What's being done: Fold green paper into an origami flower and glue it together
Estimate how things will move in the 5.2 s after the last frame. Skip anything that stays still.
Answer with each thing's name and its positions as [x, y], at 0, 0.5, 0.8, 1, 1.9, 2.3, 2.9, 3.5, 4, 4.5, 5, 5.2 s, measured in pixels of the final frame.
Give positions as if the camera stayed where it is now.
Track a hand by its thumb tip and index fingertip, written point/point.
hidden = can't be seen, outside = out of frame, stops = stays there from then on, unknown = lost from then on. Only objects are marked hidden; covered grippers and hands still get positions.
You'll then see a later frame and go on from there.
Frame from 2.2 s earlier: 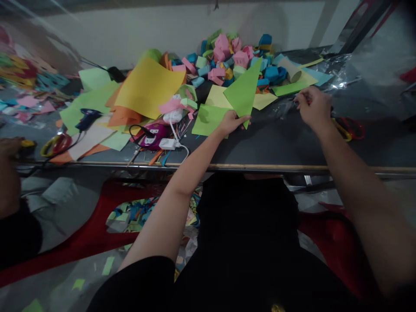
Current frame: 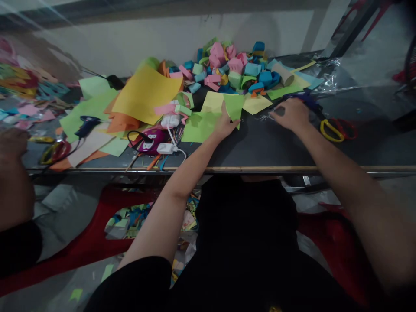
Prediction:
green paper triangle: [234, 107] [237, 107] [239, 104] [240, 105] [240, 107] [240, 104] [241, 105] [241, 105] [240, 99] [236, 98] [241, 91] [247, 95]
left hand: [240, 122]/[236, 102] [244, 121]/[239, 104] [243, 120]/[237, 101] [243, 120]/[236, 102] [244, 119]/[234, 98] [244, 117]/[231, 97] [243, 119]/[233, 99] [243, 120]/[234, 100] [246, 116]/[239, 101] [245, 112]/[238, 101] [247, 114]/[244, 120] [251, 122]/[246, 126]
right hand: [272, 111]/[276, 108] [272, 105]/[274, 107] [286, 103]/[288, 106] [276, 116]/[273, 114] [290, 73]/[286, 66] [276, 107]/[277, 110] [277, 107]/[278, 106] [280, 104]/[279, 104] [272, 96]/[277, 108] [262, 79]/[270, 91] [248, 101]/[253, 110] [241, 115]/[248, 122]

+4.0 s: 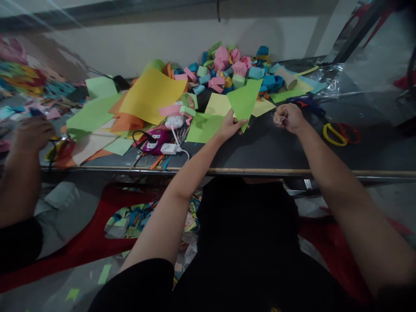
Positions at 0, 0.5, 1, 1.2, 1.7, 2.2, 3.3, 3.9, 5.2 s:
green paper triangle: [244, 101] [240, 99] [245, 93] [251, 97] [250, 113] [241, 104] [242, 107] stops
left hand: [250, 118]/[243, 103] [249, 114]/[242, 103] [251, 116]/[248, 121] [255, 124]/[249, 127] [247, 115]/[240, 120] [240, 108]/[237, 110] [240, 109]/[236, 114] stops
right hand: [276, 98]/[281, 110] [267, 81]/[274, 94] [252, 103]/[256, 112] [245, 117]/[252, 124] [246, 121]/[250, 125] [265, 100]/[266, 112] [260, 106]/[266, 114] [270, 98]/[272, 107] unknown

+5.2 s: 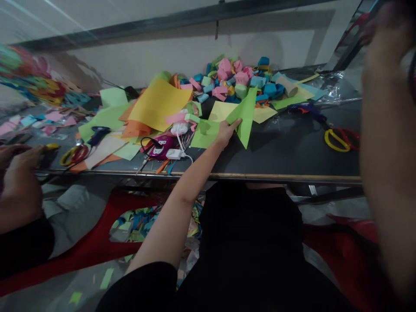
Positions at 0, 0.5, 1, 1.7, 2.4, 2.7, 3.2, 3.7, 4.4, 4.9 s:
green paper triangle: [244, 115] [243, 116] [248, 115] [254, 121] [258, 127] [253, 118] [242, 111] [255, 123] [256, 134] [253, 128]
left hand: [243, 118]/[238, 121] [241, 116]/[237, 119] [246, 118]/[240, 124] [248, 119]/[237, 130] [254, 127]/[241, 135] [248, 120]/[240, 128] [239, 113]/[233, 124] [252, 122]/[244, 130] [247, 127]/[248, 126] [246, 121]/[245, 119]

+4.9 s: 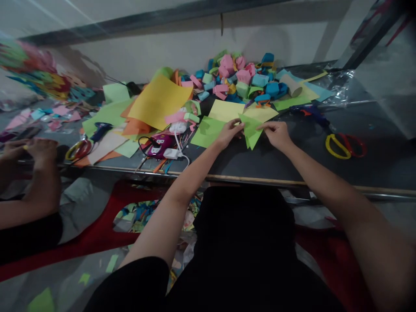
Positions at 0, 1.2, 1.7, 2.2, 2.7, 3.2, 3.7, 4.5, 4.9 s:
green paper triangle: [252, 131] [260, 117] [260, 118] [259, 118] [258, 118] [252, 126] [254, 129] [257, 133] [260, 133]
left hand: [245, 123]/[244, 121] [246, 128]/[244, 124] [247, 130]/[244, 127] [247, 132]/[244, 125] [245, 130]/[243, 127] [247, 132]/[245, 134] [251, 135]/[243, 140] [252, 142]/[244, 146] [251, 139]/[244, 146]
right hand: [260, 126]/[255, 130] [255, 121]/[258, 124] [257, 121]/[262, 125] [257, 121]/[259, 126] [255, 124]/[256, 123] [250, 130]/[257, 133] [253, 127]/[259, 131] [256, 124]/[262, 130] [259, 122]/[263, 127]

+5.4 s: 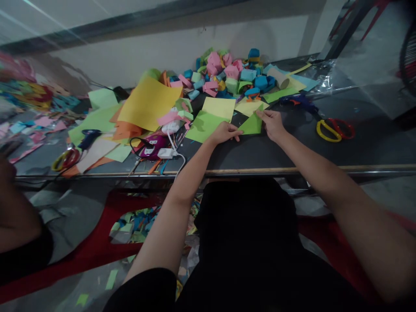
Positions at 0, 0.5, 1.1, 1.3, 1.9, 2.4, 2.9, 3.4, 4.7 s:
green paper triangle: [254, 124] [253, 126] [255, 126] [253, 128] [253, 124] [251, 124] [249, 118] [248, 117] [250, 122]
left hand: [245, 132]/[239, 139] [245, 132]/[239, 139] [246, 130]/[241, 137] [245, 125]/[239, 133] [258, 120]/[244, 128] [254, 119]/[242, 126] [253, 114]/[240, 124] [251, 114]/[239, 124] [255, 122]/[241, 129]
right hand: [254, 110]/[253, 114] [253, 110]/[254, 114] [258, 105]/[257, 108] [256, 107]/[257, 114] [249, 112]/[262, 126] [250, 111]/[259, 127] [249, 114]/[258, 131] [250, 114]/[258, 132] [248, 118]/[258, 131]

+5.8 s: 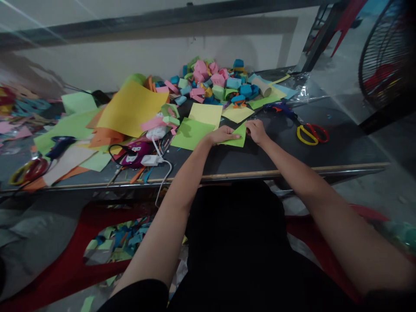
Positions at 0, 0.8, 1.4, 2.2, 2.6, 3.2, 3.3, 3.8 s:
green paper triangle: [237, 137] [245, 129] [238, 126] [233, 120] [230, 123] [229, 124] [230, 123] [228, 112]
left hand: [244, 140]/[234, 142] [242, 132]/[234, 137] [240, 134]/[237, 128] [228, 113]/[224, 124] [222, 111]/[221, 118] [221, 109]/[221, 116] [225, 112]/[223, 120] [230, 116]/[226, 125]
right hand: [242, 122]/[248, 132] [251, 110]/[255, 122] [245, 111]/[247, 120] [239, 117]/[243, 122] [236, 122]/[239, 126] [235, 123]/[240, 127] [236, 121]/[241, 125] [237, 119]/[239, 124]

